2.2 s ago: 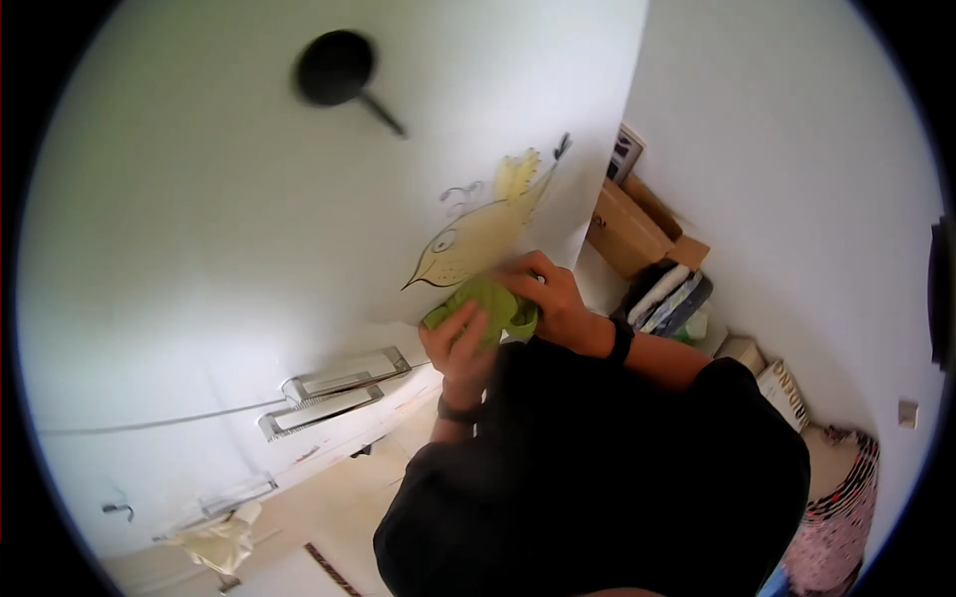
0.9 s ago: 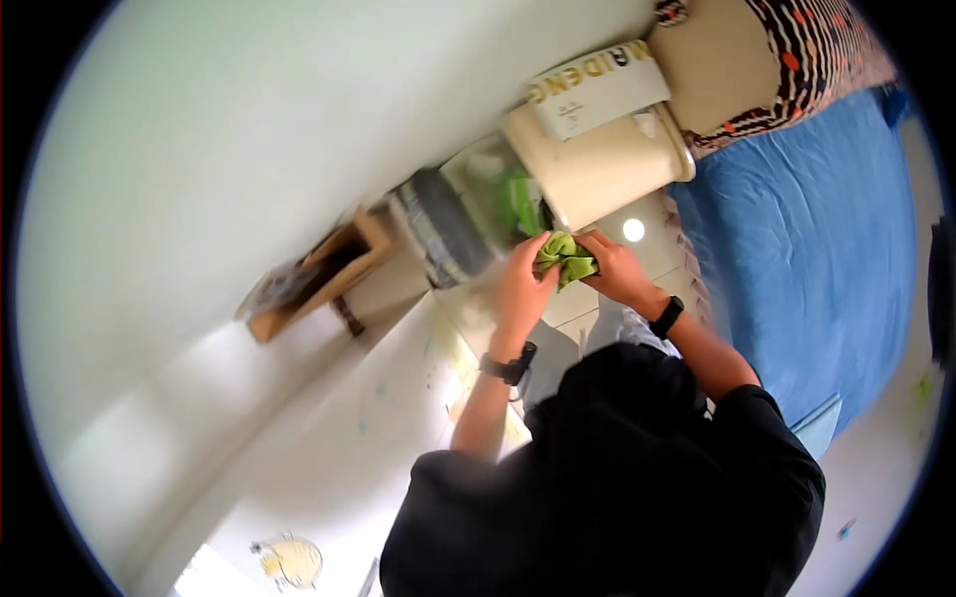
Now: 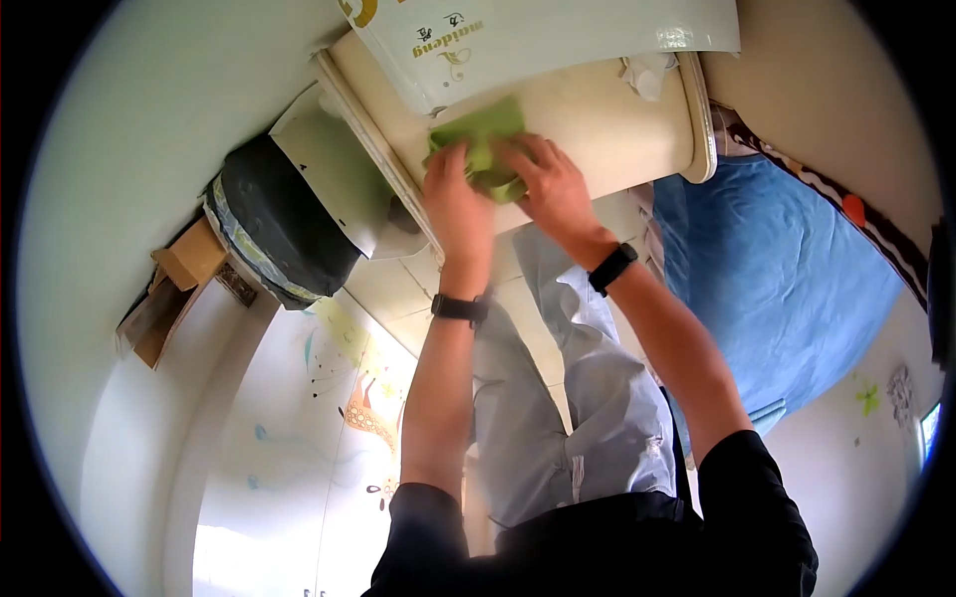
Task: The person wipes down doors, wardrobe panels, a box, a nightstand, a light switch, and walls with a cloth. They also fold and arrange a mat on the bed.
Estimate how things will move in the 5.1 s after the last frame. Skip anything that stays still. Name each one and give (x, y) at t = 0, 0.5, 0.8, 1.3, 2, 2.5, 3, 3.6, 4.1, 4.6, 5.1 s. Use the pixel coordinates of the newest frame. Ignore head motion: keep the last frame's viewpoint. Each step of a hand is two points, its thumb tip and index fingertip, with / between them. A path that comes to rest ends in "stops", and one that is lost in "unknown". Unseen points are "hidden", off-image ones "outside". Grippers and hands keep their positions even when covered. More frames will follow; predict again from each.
green cloth: (484, 146) (572, 144) (513, 183) (539, 191) (430, 220) (380, 154) (419, 181) (656, 162) (654, 159) (661, 177) (592, 169)
white Maideng shoebox: (530, 37) (530, 37) (530, 37) (530, 37) (530, 37) (530, 37) (530, 37) (530, 37) (530, 37) (530, 37) outside
left hand: (473, 174)/(465, 138) (551, 173)/(553, 136) (496, 226)/(495, 186) (530, 227)/(529, 194) (422, 257)/(408, 224) (368, 179)/(351, 148) (412, 212)/(393, 188) (653, 183)/(651, 175) (656, 183)/(655, 177) (675, 173)/(629, 138) (616, 28)/(540, 38)
right hand: (522, 179)/(493, 138) (583, 185)/(583, 140) (536, 220)/(524, 182) (560, 224)/(551, 189) (459, 245)/(424, 209) (413, 161)/(376, 132) (443, 190)/(415, 169) (679, 187)/(667, 161) (679, 187)/(659, 154) (666, 184)/(653, 161) (640, 164)/(622, 164)

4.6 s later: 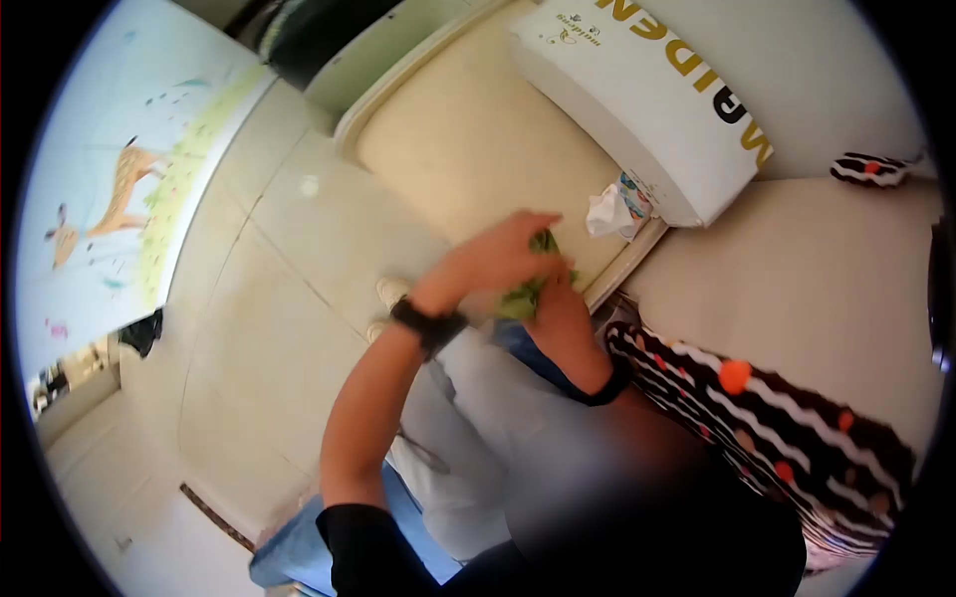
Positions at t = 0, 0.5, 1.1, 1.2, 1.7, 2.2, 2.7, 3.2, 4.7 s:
green cloth: (527, 291) (483, 243) (510, 258) (490, 278) (509, 420) (512, 526) (477, 555) (490, 513) (486, 518)
white Maideng shoebox: (645, 104) (655, 94) (588, 87) (486, 138) (411, 526) (464, 513) stops
left hand: (563, 262)/(555, 218) (653, 127)/(594, 120) (506, 156)/(527, 141) (389, 270)/(439, 205) (377, 553)/(354, 512) (436, 532)/(392, 495) (436, 525)/(390, 488) (431, 519)/(388, 479) (423, 519)/(394, 484)
right hand: (523, 301)/(538, 271) (513, 286)/(501, 274) (514, 296)/(532, 275) (513, 298)/(527, 272) (529, 434)/(532, 411) (520, 542)/(512, 527) (493, 561)/(481, 551) (498, 525)/(491, 504) (500, 528)/(496, 509)

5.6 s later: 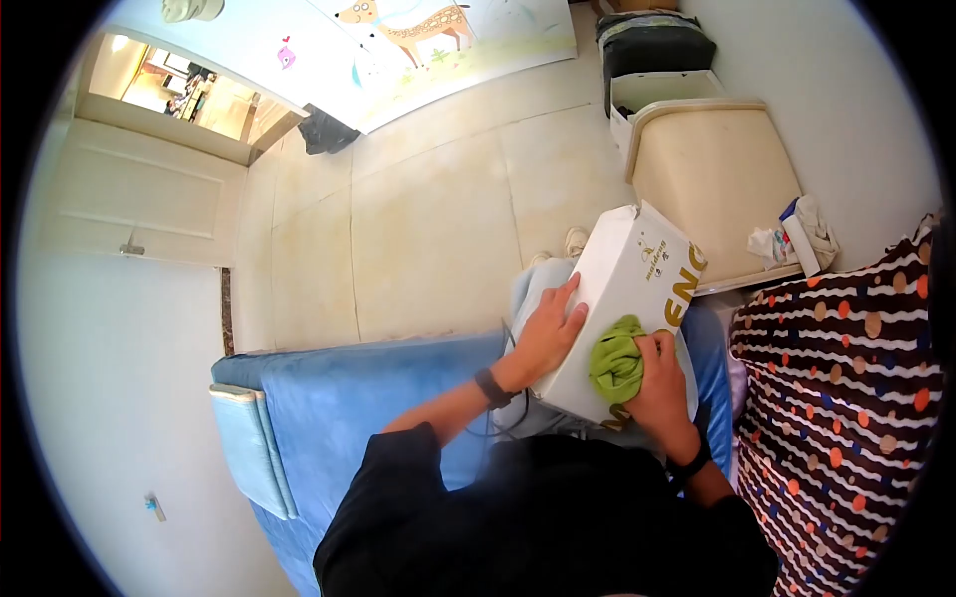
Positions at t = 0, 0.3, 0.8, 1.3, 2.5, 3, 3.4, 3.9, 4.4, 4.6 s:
green cloth: (617, 360) (644, 279) (696, 305) (703, 358) (666, 368) (612, 359) (565, 304) (603, 380) (614, 262) (615, 331)
white Maideng shoebox: (621, 313) (619, 314) (614, 315) (649, 359) (624, 353) (586, 334) stops
left hand: (584, 311)/(575, 276) (576, 303)/(573, 278) (580, 303)/(586, 283) (615, 344)/(623, 319) (603, 363)/(599, 314) (529, 331)/(522, 284) (540, 363)/(530, 314) (549, 356)/(542, 316) stops
right hand: (618, 378)/(635, 340) (647, 300)/(663, 261) (682, 318)/(700, 296) (686, 378)/(726, 331) (660, 386)/(683, 357) (603, 386)/(623, 336) (573, 324)/(582, 286) (604, 397)/(613, 366) (610, 284)/(626, 253) (615, 353)/(633, 326)

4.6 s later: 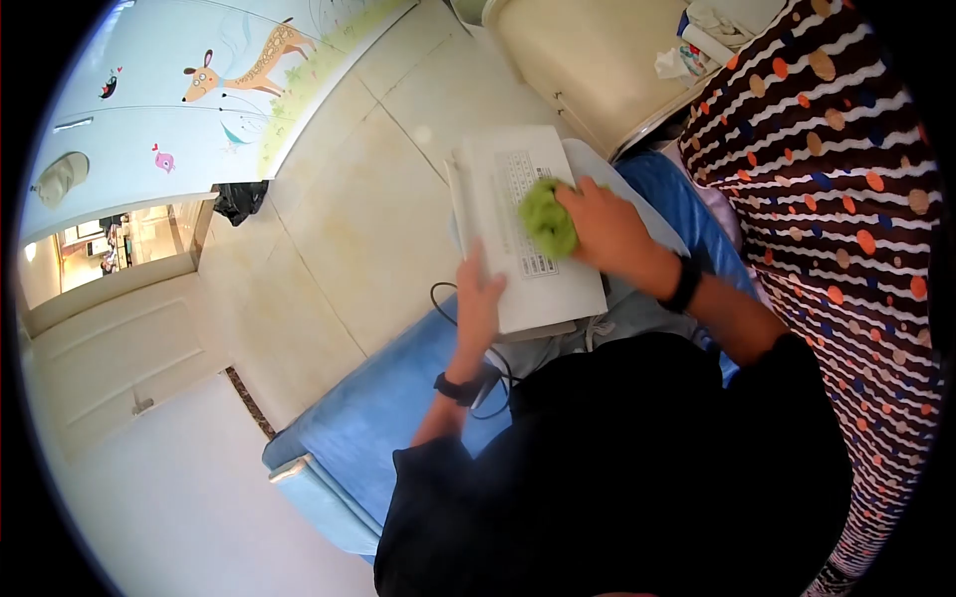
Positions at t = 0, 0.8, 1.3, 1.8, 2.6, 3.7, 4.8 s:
green cloth: (548, 218) (572, 236) (596, 213) (601, 78) (592, 7) outside (627, 11)
white Maideng shoebox: (526, 231) (494, 224) (300, 317) (402, 421) hidden hidden (365, 260)
left hand: (500, 279)/(477, 241) (416, 315)/(449, 267) (358, 374)/(300, 363) (453, 431)/(410, 418) (576, 28)/(586, 1) outside (604, 15)/(608, 13)
right hand: (562, 240)/(564, 202) (565, 270)/(574, 210) (597, 239)/(594, 185) (607, 97)/(608, 61) (597, 20)/(591, 8) outside (613, 21)/(613, 10)

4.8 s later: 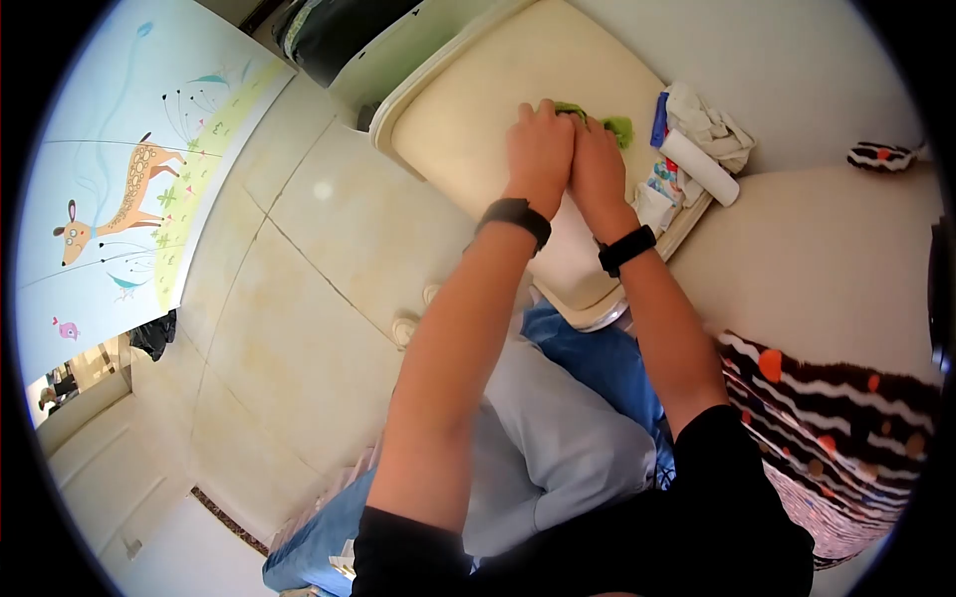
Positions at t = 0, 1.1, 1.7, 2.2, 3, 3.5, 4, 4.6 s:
green cloth: (592, 125) (558, 186) (516, 124) (527, 165) (392, 581) (401, 587) (393, 495) (527, 275)
white Maideng shoebox: (345, 560) (345, 560) (345, 560) (345, 560) (345, 560) outside (279, 385) (596, 163)
left hand: (556, 134)/(561, 128) (526, 212)/(528, 208) (481, 157)/(484, 154) (497, 197)/(500, 195) outside (382, 580)/(378, 575) (263, 450)/(203, 413) (607, 126)/(618, 68)
right hand: (569, 142)/(570, 124) (549, 224)/(542, 201) (510, 157)/(492, 132) (515, 193)/(503, 177) (400, 588)/(392, 578) (409, 593)/(386, 576) (399, 518)/(372, 454) (541, 280)/(513, 258)

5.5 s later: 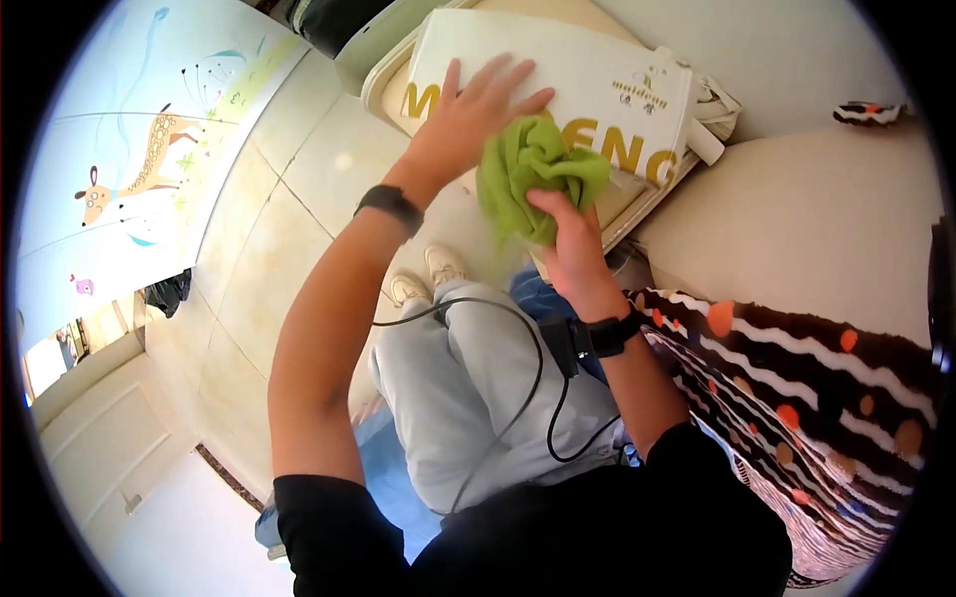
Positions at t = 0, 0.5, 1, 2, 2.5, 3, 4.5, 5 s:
green cloth: (538, 176) (541, 181) (457, 119) (513, 219) (350, 302) (227, 376) (221, 527) (244, 557)
white Maideng shoebox: (550, 99) (569, 50) (569, 50) (569, 50) (569, 50) (569, 50) hidden hidden
left hand: (507, 123)/(549, 92) (514, 140)/(535, 100) (445, 135)/(451, 116) (525, 222)/(529, 219) (457, 243)/(459, 243) (228, 376)/(229, 372) (292, 556)/(301, 550) (324, 568)/(332, 557)
right hand: (538, 188)/(536, 161) (540, 198)/(550, 162) (470, 135)/(451, 110) (553, 230)/(548, 203) (475, 260)/(472, 231) (230, 384)/(221, 367) (219, 526)/(220, 527) (242, 559)/(245, 557)

